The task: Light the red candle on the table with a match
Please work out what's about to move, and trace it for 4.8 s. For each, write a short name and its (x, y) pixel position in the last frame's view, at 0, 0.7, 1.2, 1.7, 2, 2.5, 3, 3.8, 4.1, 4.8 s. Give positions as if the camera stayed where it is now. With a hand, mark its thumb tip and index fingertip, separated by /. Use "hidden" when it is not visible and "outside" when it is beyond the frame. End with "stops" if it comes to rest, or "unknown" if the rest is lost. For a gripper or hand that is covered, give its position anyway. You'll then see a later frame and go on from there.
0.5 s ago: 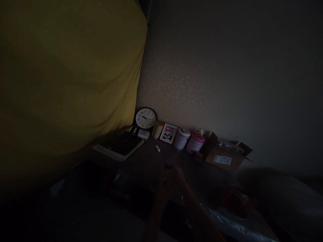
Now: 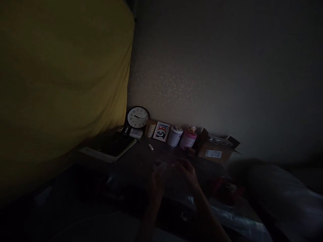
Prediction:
small matchbox: (177, 165) (203, 215) (206, 217) (205, 219) (205, 218) (205, 219) (205, 215) (205, 216) (204, 217) (198, 229)
right hand: (178, 164)/(177, 161) (203, 223)/(201, 207) (211, 228)/(209, 208) (209, 227)/(209, 212) (208, 229)/(207, 211) (206, 228)/(208, 208) (209, 224)/(208, 209) (208, 226)/(209, 208) (208, 225)/(208, 206) (207, 225)/(202, 223)

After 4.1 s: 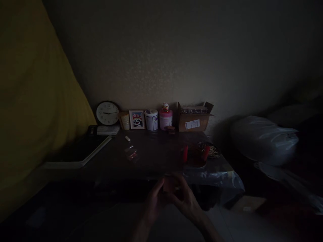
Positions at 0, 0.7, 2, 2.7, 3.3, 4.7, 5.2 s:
small matchbox: (169, 185) (167, 197) (166, 201) (167, 202) (165, 200) (160, 187) (164, 180)
left hand: (164, 178)/(174, 177) (169, 184)/(175, 185) (171, 189)/(177, 190) (169, 190)/(176, 190) (167, 189)/(175, 186) (159, 177)/(161, 179) (162, 177)/(166, 176)
right hand: (171, 191)/(171, 174) (176, 190)/(171, 190) (178, 195)/(175, 198) (180, 197)/(177, 200) (180, 191)/(177, 190) (166, 193)/(168, 195) (167, 193)/(167, 192)

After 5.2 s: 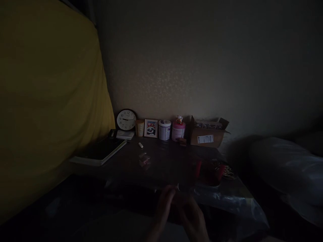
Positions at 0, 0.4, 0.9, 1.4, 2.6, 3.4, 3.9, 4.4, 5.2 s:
small matchbox: (175, 193) (180, 193) (178, 195) (184, 197) (183, 195) (184, 194) (187, 193) (191, 192) (189, 194)
left hand: (173, 189)/(176, 190) (183, 196)/(181, 186) (179, 195)/(180, 189) (178, 194)/(180, 188) (183, 193)/(185, 189) (185, 193)/(187, 190) (188, 191)/(189, 188) (191, 190)/(192, 188) (191, 193)/(191, 190)
right hand: (178, 207)/(178, 207) (186, 201)/(188, 202) (198, 192)/(196, 189) (200, 190)/(196, 194) (191, 198)/(188, 195) (193, 200)/(189, 194) (204, 198)/(199, 192) (206, 201)/(199, 193) (210, 202)/(204, 195)

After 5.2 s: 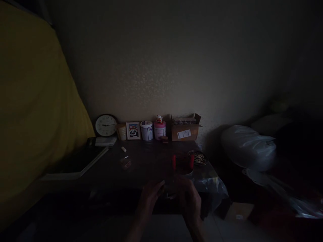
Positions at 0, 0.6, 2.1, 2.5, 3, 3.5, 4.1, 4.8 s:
small matchbox: (161, 184) (150, 186) (145, 189) stops
wooden matchstick: hidden (183, 174) (181, 167) (180, 161) (180, 157) (178, 155) stops
left hand: (162, 183)/(163, 181) (148, 186)/(150, 185) (144, 187)/(145, 185) stops
right hand: (177, 187)/(173, 182) (189, 176)/(186, 176) (185, 170)/(185, 169) (184, 164)/(185, 163) (184, 159)/(184, 159) (182, 156)/(182, 157) stops

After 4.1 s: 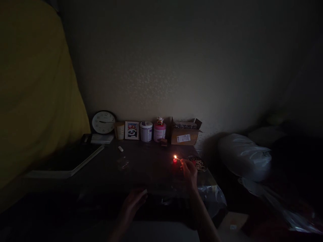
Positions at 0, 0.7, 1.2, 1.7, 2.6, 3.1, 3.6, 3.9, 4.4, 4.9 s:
small matchbox: (143, 193) (143, 193) (143, 193) (141, 193) (142, 195) (144, 194) (145, 195) (145, 197) (152, 203) (153, 207)
wooden matchstick: (178, 159) (178, 160) (181, 158) (185, 171) (208, 188) (210, 171) (200, 158) hidden hidden hidden
left hand: (143, 192)/(143, 190) (143, 192)/(144, 190) (143, 192)/(143, 190) (141, 192)/(142, 190) (141, 194)/(143, 191) (143, 194)/(144, 191) (144, 194)/(144, 193) (143, 192)/(144, 192) (151, 198)/(150, 197) (153, 207)/(154, 203)
right hand: (182, 160)/(181, 161) (183, 161)/(182, 162) (187, 161)/(185, 162) (188, 173)/(186, 179) (211, 189)/(211, 192) (212, 174)/(210, 174) (200, 156)/(200, 157) (204, 174)/(202, 176) (161, 199)/(158, 198) (157, 205)/(156, 204)

